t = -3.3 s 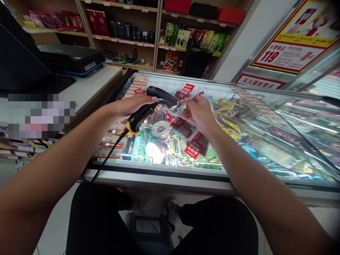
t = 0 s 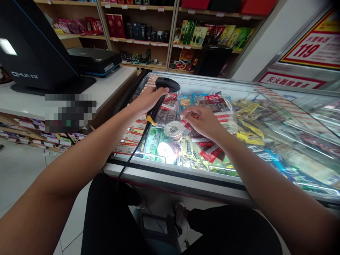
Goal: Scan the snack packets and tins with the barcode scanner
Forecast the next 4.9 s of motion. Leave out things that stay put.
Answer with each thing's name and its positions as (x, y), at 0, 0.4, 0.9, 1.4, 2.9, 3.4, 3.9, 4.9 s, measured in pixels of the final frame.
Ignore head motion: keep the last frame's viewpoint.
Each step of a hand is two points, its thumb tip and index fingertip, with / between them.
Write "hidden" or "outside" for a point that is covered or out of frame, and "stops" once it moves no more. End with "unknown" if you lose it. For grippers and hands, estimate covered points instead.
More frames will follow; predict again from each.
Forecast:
black and yellow barcode scanner: (160, 98) (156, 103) (145, 99) (160, 97) (159, 101) hidden hidden (195, 99)
clear snack packet with red label: (170, 103) (170, 103) (164, 101) (187, 82) (190, 116) (195, 121) stops
clear snack packet with red label: (165, 116) (165, 116) (165, 116) (165, 116) (165, 116) (188, 97) (191, 99) (174, 105)
left hand: (168, 89)/(166, 96) (164, 96)/(163, 102) (153, 91)/(158, 99) (168, 89)/(165, 96) (166, 94)/(164, 101) unknown
right hand: (184, 116)/(180, 117) (184, 113)/(181, 111) (162, 96)/(168, 93) (192, 92)/(193, 94) (182, 98)/(183, 98) (194, 98)/(195, 98) (199, 98)/(201, 100) (189, 91)/(190, 97)

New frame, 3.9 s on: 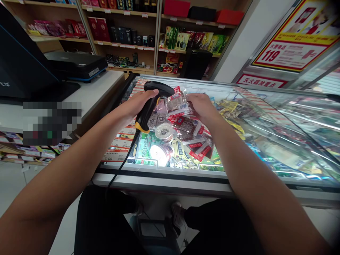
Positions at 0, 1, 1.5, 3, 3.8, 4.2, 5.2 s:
black and yellow barcode scanner: hidden (181, 102) (205, 103) (202, 112) (202, 117) (199, 114) (195, 120)
clear snack packet with red label: (181, 123) (181, 123) (181, 123) (181, 123) (181, 123) (177, 128) (156, 111)
clear snack packet with red label: (176, 103) (161, 108) (158, 104) (156, 109) (136, 101) (133, 100) (133, 100)
right hand: (185, 100)/(186, 102) (174, 95)/(176, 100) (196, 101)/(198, 104) (192, 108)/(193, 111) (189, 116)/(195, 119) (187, 111)/(190, 113) (184, 113)/(188, 121)

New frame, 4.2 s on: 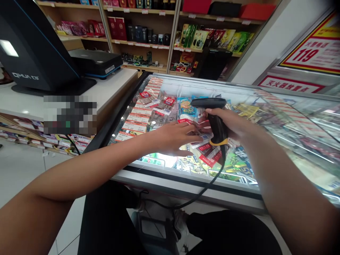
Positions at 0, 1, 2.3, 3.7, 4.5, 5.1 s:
black and yellow barcode scanner: (214, 117) (209, 123) (214, 114) (213, 124) hidden hidden
clear snack packet with red label: (200, 134) (200, 134) (200, 134) (181, 122) (165, 108) (158, 101)
clear snack packet with red label: (190, 129) (168, 110) (166, 106) (172, 104) stops
clear snack packet with red label: (205, 147) (205, 147) (205, 147) (205, 147) (205, 147) (185, 119)
left hand: (191, 153)/(200, 141) (162, 122)/(169, 115) (161, 120)/(164, 114) (170, 129)/(172, 114) (157, 119)/(165, 106) (180, 141)/(187, 130)
right hand: (202, 112)/(204, 115) (198, 114)/(202, 123) (206, 107)/(205, 114) (199, 117)/(204, 126) unknown

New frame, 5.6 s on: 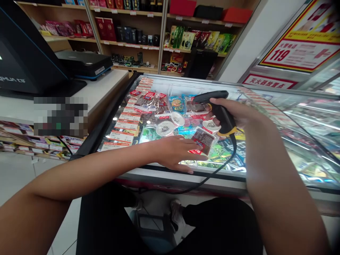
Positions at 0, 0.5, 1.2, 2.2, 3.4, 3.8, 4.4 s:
black and yellow barcode scanner: (219, 108) (213, 113) (205, 121) (207, 117) (212, 120) (209, 118) (207, 114)
clear snack packet with red label: (202, 142) (166, 127) (166, 126) (166, 127) (178, 110) (177, 106) (175, 106)
left hand: (192, 167)/(205, 155) (162, 131)/(158, 130) (159, 128)/(157, 130) (157, 128)/(158, 130) (180, 135)/(181, 118) (177, 132)/(175, 117) (186, 144)/(190, 126)

